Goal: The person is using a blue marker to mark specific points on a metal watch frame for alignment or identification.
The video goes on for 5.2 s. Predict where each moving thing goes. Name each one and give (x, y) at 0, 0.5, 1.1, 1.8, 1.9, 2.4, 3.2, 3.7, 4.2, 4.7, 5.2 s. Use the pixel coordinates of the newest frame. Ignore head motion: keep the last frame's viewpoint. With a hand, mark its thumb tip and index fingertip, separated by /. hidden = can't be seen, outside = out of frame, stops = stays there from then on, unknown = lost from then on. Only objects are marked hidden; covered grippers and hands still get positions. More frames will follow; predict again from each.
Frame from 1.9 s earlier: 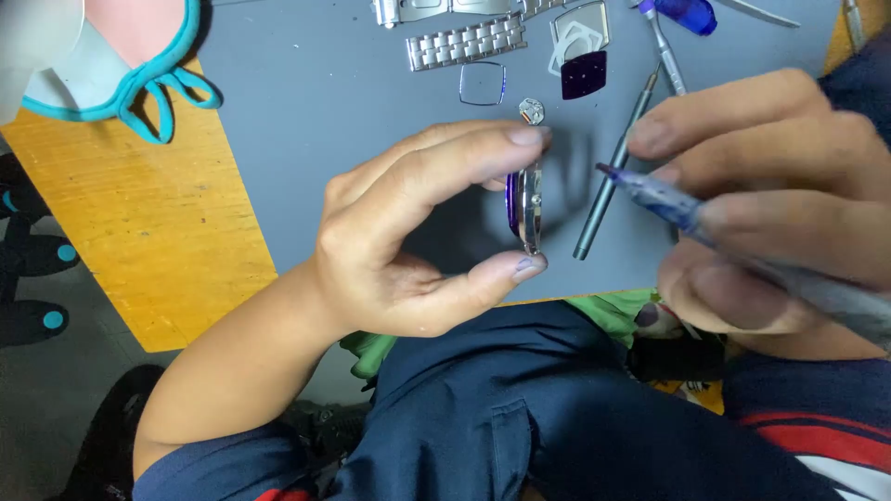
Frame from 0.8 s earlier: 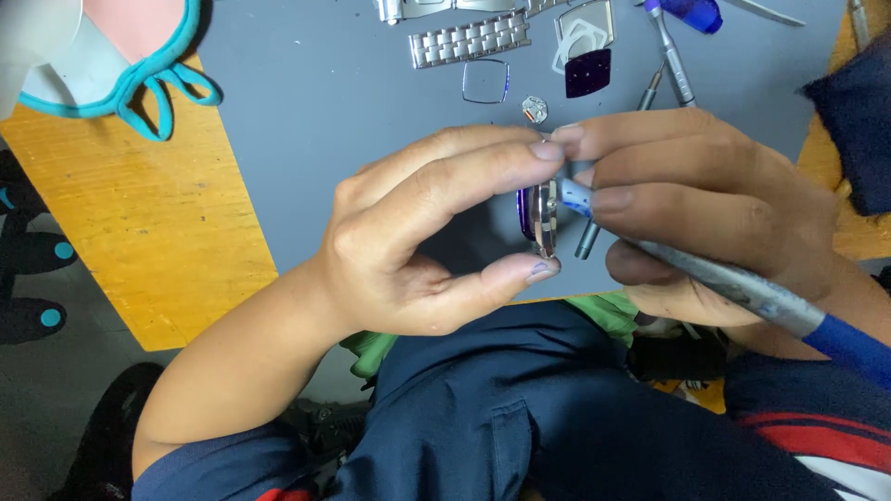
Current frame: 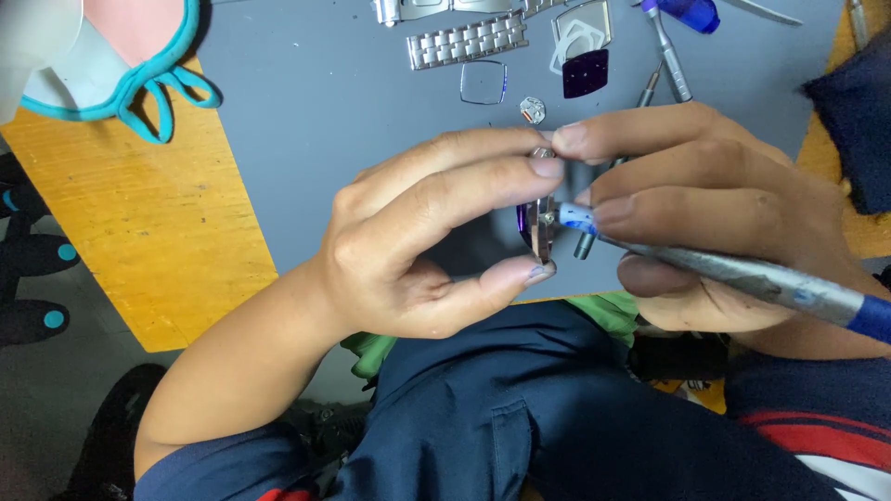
metal watch frame: (537, 218) (537, 220) (540, 226) (537, 219) (536, 220) (512, 217) (456, 203) (466, 191) (488, 207) (494, 210) (498, 209)
blue and silver marker: (745, 274) (744, 277) (748, 278) (729, 279) (729, 284) (853, 247) outside (770, 321) (719, 302) (704, 294) (716, 299)
left hand: (539, 258)/(536, 174) (535, 258)/(536, 182) (532, 262)/(544, 191) (518, 258)/(551, 208) (519, 261)/(553, 210) (527, 272)/(504, 160) (437, 274)/(459, 134) (435, 209)/(507, 150) (454, 240)/(524, 160) (463, 237)/(527, 165) (470, 240)/(527, 157)
right hand: (635, 255)/(610, 218) (635, 278)/(607, 220) (634, 291)/(603, 227) (630, 284)/(604, 224) (621, 295)/(597, 235) (836, 266)/(769, 201) (723, 309)/(737, 245) (652, 296)/(647, 236) (593, 278)/(601, 226) (581, 258)/(584, 215) (592, 258)/(577, 219)

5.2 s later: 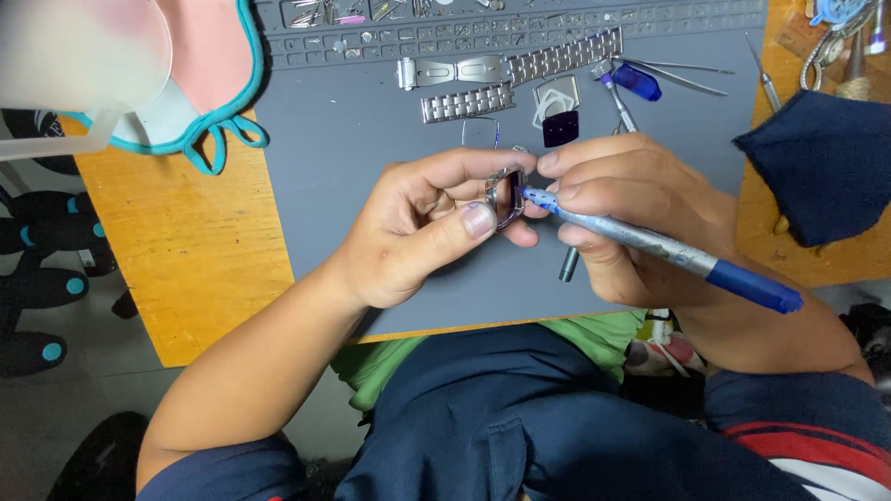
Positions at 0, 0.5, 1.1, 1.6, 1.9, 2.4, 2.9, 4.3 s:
metal watch frame: (507, 196) (510, 194) (516, 197) (519, 196) (520, 197) (535, 213) (533, 207) (537, 228)
blue and silver marker: (659, 246) (658, 251) (645, 254) (648, 251) (653, 250) (683, 226) (688, 229) (699, 248)
left hand: (487, 216)/(526, 162) (491, 222)/(528, 161) (512, 234)/(528, 175) (515, 240)/(531, 165) (516, 242)/(530, 162) (533, 257)/(538, 167) (528, 243)/(540, 164) (513, 259)/(563, 186)
right hand: (574, 225)/(563, 199) (575, 229)/(567, 204) (570, 238)/(558, 224) (573, 231)/(557, 218) (566, 220)/(559, 218) (578, 217)/(568, 205) (583, 220)/(571, 204) (605, 270)/(575, 244)

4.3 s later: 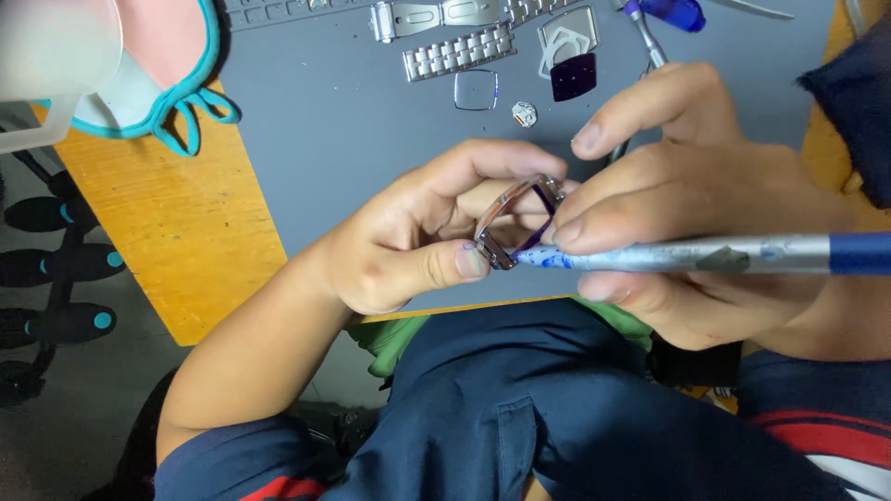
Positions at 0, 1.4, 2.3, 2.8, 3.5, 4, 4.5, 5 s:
metal watch frame: (518, 221) (520, 248) (515, 207) (513, 206) (470, 265) (487, 262) stops
blue and silver marker: (724, 255) (685, 321) (678, 282) (694, 282) (682, 317) (649, 353) (637, 343) (633, 350)
left hand: (483, 264)/(555, 164) (469, 269)/(560, 206) (467, 234)/(554, 159) (470, 233)/(550, 159) (400, 279)/(543, 238) (425, 269)/(542, 231) stops
right hand: (597, 281)/(564, 242) (560, 299)/(557, 274) (568, 248)/(565, 221) (583, 241)/(582, 206) (638, 317)/(684, 299) (563, 326)/(565, 305) (538, 306)/(548, 284) (528, 306)/(543, 291)

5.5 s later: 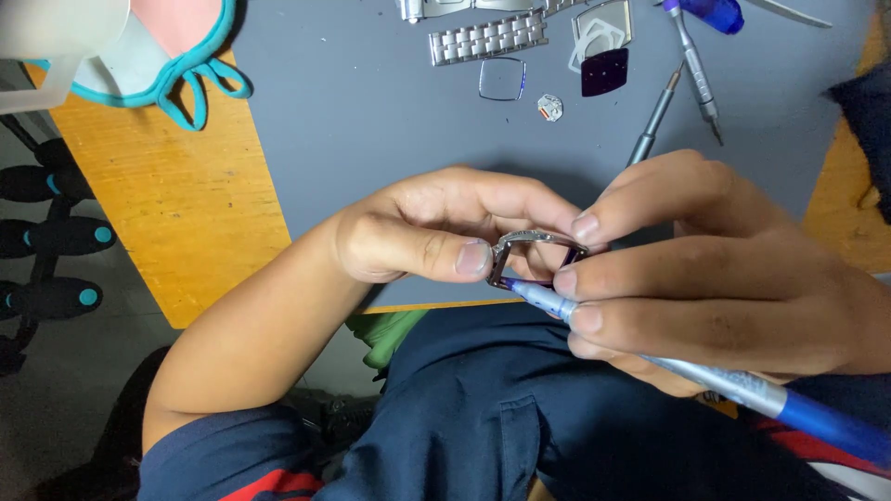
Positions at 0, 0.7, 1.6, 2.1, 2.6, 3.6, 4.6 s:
metal watch frame: (537, 260) (542, 175) (538, 153) (509, 144) (522, 156) (525, 158) (530, 164)
blue and silver marker: (703, 374) (804, 191) (694, 167) (731, 249) (712, 228) (710, 242) (711, 241)
left hand: (477, 266)/(585, 233) (505, 228)/(555, 114) (543, 226)/(513, 93) (512, 173)/(526, 99) (523, 183)/(547, 130) (524, 190)/(547, 136) (524, 197)/(550, 137)
right hand: (586, 346)/(585, 323) (731, 179)/(766, 134) (606, 206)/(660, 121) (608, 231)/(624, 170) (596, 191)/(592, 159) (592, 222)/(590, 182) (593, 201)/(600, 166)

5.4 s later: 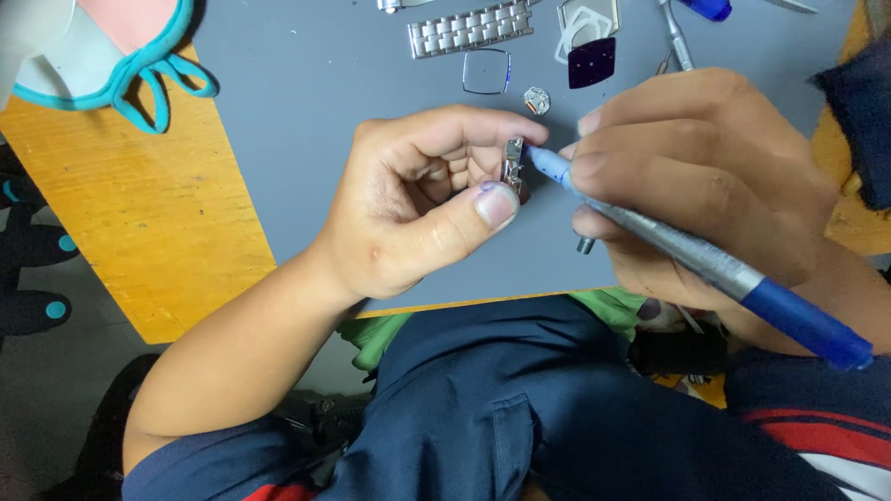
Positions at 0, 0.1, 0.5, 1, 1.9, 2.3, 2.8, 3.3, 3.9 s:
metal watch frame: (512, 166) (509, 165) (505, 171) (508, 185) (529, 196) (547, 193) (528, 206) stops
blue and silver marker: (696, 255) (687, 258) (732, 259) (587, 182) (611, 181) (646, 164) (764, 252) (728, 276) (725, 272)
left hand: (510, 199)/(540, 142) (507, 193)/(539, 141) (489, 169)/(542, 148) (495, 161)/(505, 229) (493, 152)/(503, 231) (548, 270)/(546, 111) (551, 270)/(528, 125) (552, 261)/(537, 139) (551, 259)/(543, 137)
right hand: (577, 220)/(581, 175) (576, 220)/(580, 172) (622, 252)/(624, 192) (520, 228)/(548, 184) (539, 233)/(568, 179) (558, 238)/(616, 157) (685, 261)/(690, 198) (632, 272)/(615, 206) (615, 260)/(612, 200)

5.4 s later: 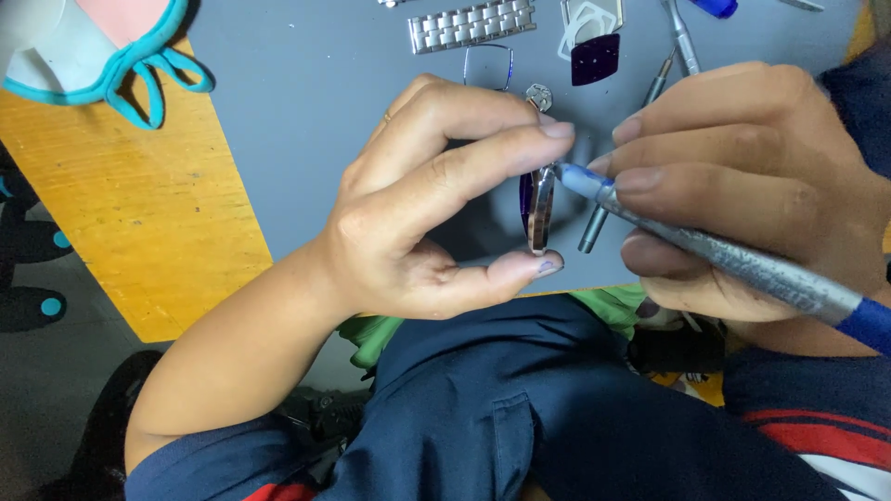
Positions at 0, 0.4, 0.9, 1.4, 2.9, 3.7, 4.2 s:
metal watch frame: (537, 206) (541, 209) (540, 210) (541, 212) (502, 175) (517, 189) (519, 187)
blue and silver marker: (735, 260) (740, 262) (737, 258) (736, 262) (793, 235) (724, 278) (717, 287)
left hand: (555, 253)/(552, 135) (552, 254)/(561, 143) (551, 258)/(560, 144) (552, 254)/(558, 149) (486, 230)/(523, 96) (523, 251)/(542, 141) (528, 252)/(540, 144)
right hand: (623, 254)/(624, 184) (616, 263)/(622, 202) (635, 265)/(630, 198) (619, 273)/(619, 211) (696, 255)/(743, 196) (610, 275)/(592, 208) (593, 273)/(580, 212)

